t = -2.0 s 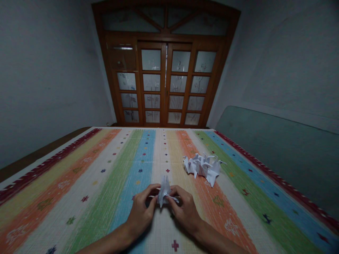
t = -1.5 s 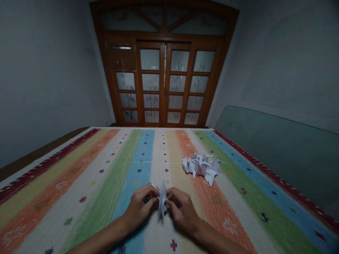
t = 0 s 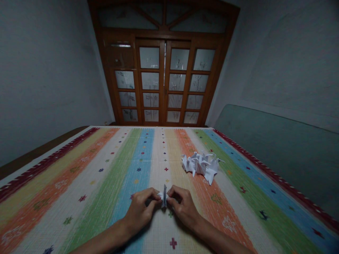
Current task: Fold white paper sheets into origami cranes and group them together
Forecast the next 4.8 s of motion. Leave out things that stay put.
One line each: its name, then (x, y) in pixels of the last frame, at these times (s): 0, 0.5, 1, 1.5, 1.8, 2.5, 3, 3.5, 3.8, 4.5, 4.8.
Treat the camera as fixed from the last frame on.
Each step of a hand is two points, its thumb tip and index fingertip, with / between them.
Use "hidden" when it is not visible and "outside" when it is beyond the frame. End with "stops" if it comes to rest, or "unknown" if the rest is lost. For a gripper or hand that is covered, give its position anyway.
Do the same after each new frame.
left hand: (158, 200)/(159, 204) (158, 202)/(160, 208) (157, 206)/(158, 209) (160, 200)/(162, 198) (165, 202)/(163, 183) (167, 200)/(161, 196) (164, 199)/(163, 196) (164, 199)/(163, 196) (165, 199)/(163, 196) (163, 197)/(161, 195) (163, 196)/(161, 195)
right hand: (167, 198)/(170, 204) (165, 200)/(169, 206) (164, 204)/(169, 210) (165, 198)/(164, 200) (167, 193)/(166, 199) (169, 192)/(164, 188) (176, 192)/(169, 185) (175, 194)/(169, 186) (174, 193)/(169, 195) (171, 192)/(168, 193) (169, 193)/(165, 190)

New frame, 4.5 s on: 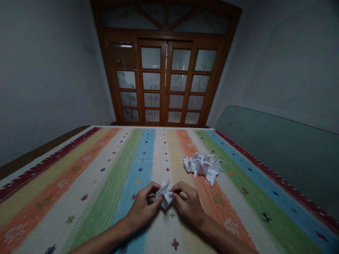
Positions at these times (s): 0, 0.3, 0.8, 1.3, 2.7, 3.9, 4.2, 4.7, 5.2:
white paper origami crane: (165, 196) (165, 194) (166, 198) (168, 200) (166, 210) (167, 203) stops
left hand: (164, 197)/(163, 195) (164, 197)/(163, 196) (166, 200)/(165, 196) (165, 200)/(167, 192) (164, 204)/(170, 203) (164, 203)/(170, 194) (165, 204)/(173, 191) (165, 205)/(170, 194) (166, 204)/(167, 196)
right hand: (173, 192)/(170, 194) (170, 193)/(167, 190) (173, 192)/(170, 196) (175, 190)/(172, 182) (173, 194)/(171, 198) (168, 195)/(172, 194) stops

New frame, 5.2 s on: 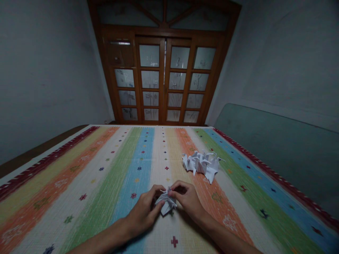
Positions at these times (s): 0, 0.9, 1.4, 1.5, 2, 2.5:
white paper origami crane: (166, 202) (164, 188) (173, 179) (180, 177) (188, 170) (189, 170)
left hand: (165, 202)/(166, 194) (160, 191)/(158, 184) (161, 192)/(162, 178) (161, 196)/(163, 182) (145, 203)/(142, 180) (146, 218)/(145, 189)
right hand: (167, 193)/(171, 193) (164, 199)/(168, 175) (178, 183)/(175, 176) (184, 180)/(180, 174) (192, 183)/(186, 169) (169, 214)/(166, 192)

